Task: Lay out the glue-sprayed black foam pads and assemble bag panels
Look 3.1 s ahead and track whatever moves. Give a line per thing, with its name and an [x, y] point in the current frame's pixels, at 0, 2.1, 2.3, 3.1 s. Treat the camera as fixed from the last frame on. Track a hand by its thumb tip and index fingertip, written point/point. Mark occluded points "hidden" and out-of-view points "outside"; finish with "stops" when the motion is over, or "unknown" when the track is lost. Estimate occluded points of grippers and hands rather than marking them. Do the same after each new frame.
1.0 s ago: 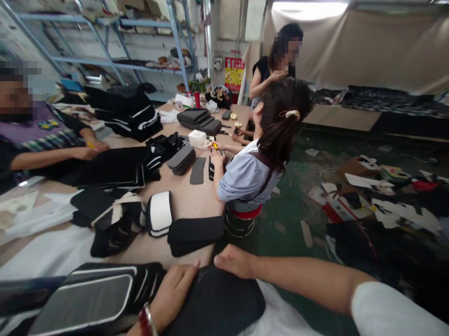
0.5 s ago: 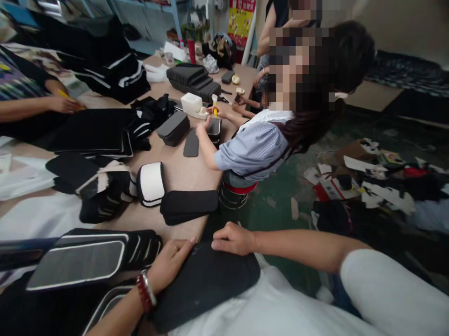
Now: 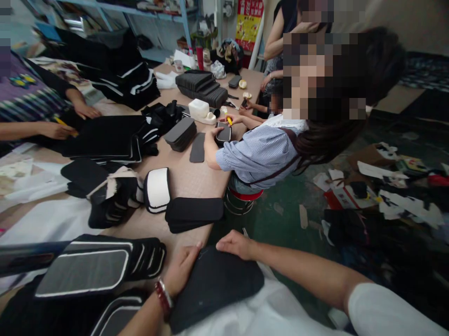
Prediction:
stack of black bag panels with gray pads: [216, 285] [121, 265] [93, 264] [76, 286]
right hand: [219, 245]/[229, 253] [82, 314]/[89, 266] outside/[40, 262] outside/[34, 296]

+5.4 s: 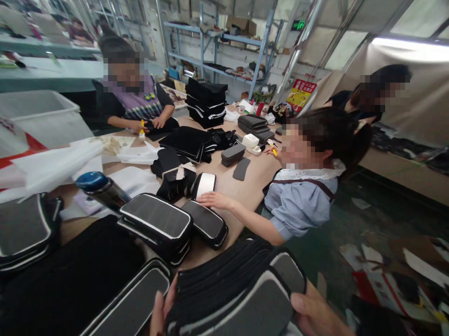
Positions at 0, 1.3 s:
stack of white-edged gray and black panels: [239, 294] [255, 263]
left hand: [163, 295]/[182, 270] [235, 229]/[236, 231]
right hand: [297, 286]/[272, 258] [284, 245]/[280, 233]

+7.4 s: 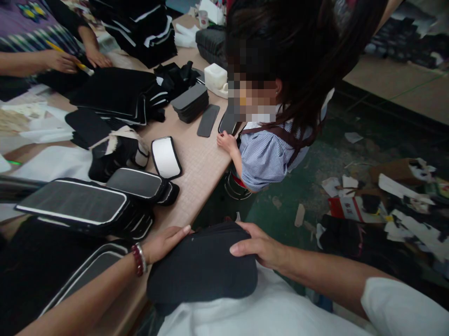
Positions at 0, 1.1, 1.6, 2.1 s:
stack of white-edged gray and black panels: [203, 266] [184, 272] [199, 223] [206, 185]
left hand: [190, 226]/[195, 236] [179, 242]/[183, 243] [199, 210]/[191, 204] [216, 170]/[207, 169]
right hand: [237, 252]/[223, 236] [206, 225]/[219, 232] [221, 201]/[225, 197] [227, 179]/[229, 180]

